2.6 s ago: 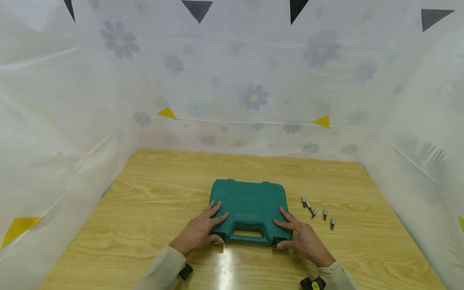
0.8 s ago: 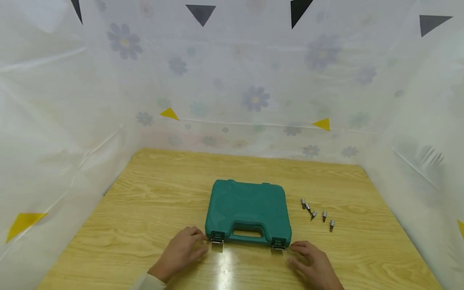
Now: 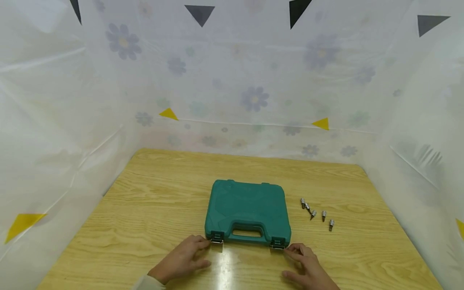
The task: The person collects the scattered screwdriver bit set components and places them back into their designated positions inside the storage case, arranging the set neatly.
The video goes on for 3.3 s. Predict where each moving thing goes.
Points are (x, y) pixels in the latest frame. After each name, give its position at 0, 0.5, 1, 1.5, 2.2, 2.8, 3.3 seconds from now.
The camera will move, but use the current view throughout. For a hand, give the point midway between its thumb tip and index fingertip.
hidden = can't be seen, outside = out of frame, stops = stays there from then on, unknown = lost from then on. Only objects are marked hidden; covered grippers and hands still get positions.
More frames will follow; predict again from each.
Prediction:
left hand: (214, 254) (214, 254) (214, 251) (215, 248) (215, 245) (215, 239) (215, 233)
right hand: (283, 261) (284, 260) (284, 255) (283, 254) (283, 252) (285, 247) (286, 241)

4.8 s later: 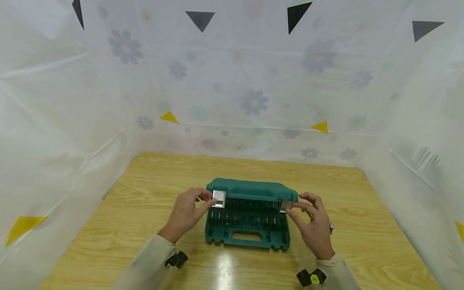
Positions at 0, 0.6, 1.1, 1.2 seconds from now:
left hand: (216, 201) (218, 190) (218, 179) (218, 177)
right hand: (291, 209) (292, 199) (292, 192) (292, 190)

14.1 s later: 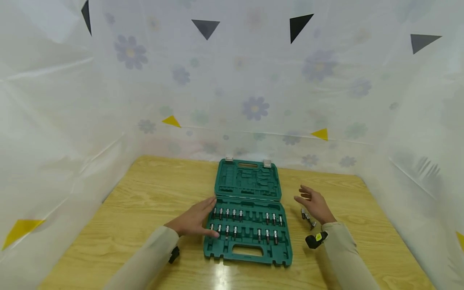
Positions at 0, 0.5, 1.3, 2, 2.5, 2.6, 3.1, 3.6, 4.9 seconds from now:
left hand: (219, 217) (217, 227) unknown
right hand: (300, 190) (308, 199) (328, 214) (338, 223) (338, 227) (337, 228) (335, 229) (332, 233) (334, 235)

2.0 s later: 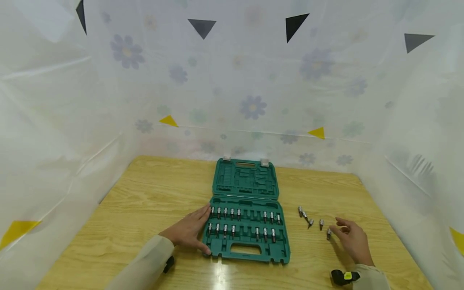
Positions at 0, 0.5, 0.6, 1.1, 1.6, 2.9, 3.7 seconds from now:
right hand: (335, 221) (335, 225) (334, 226) (332, 227) (330, 231) (331, 233) (327, 224)

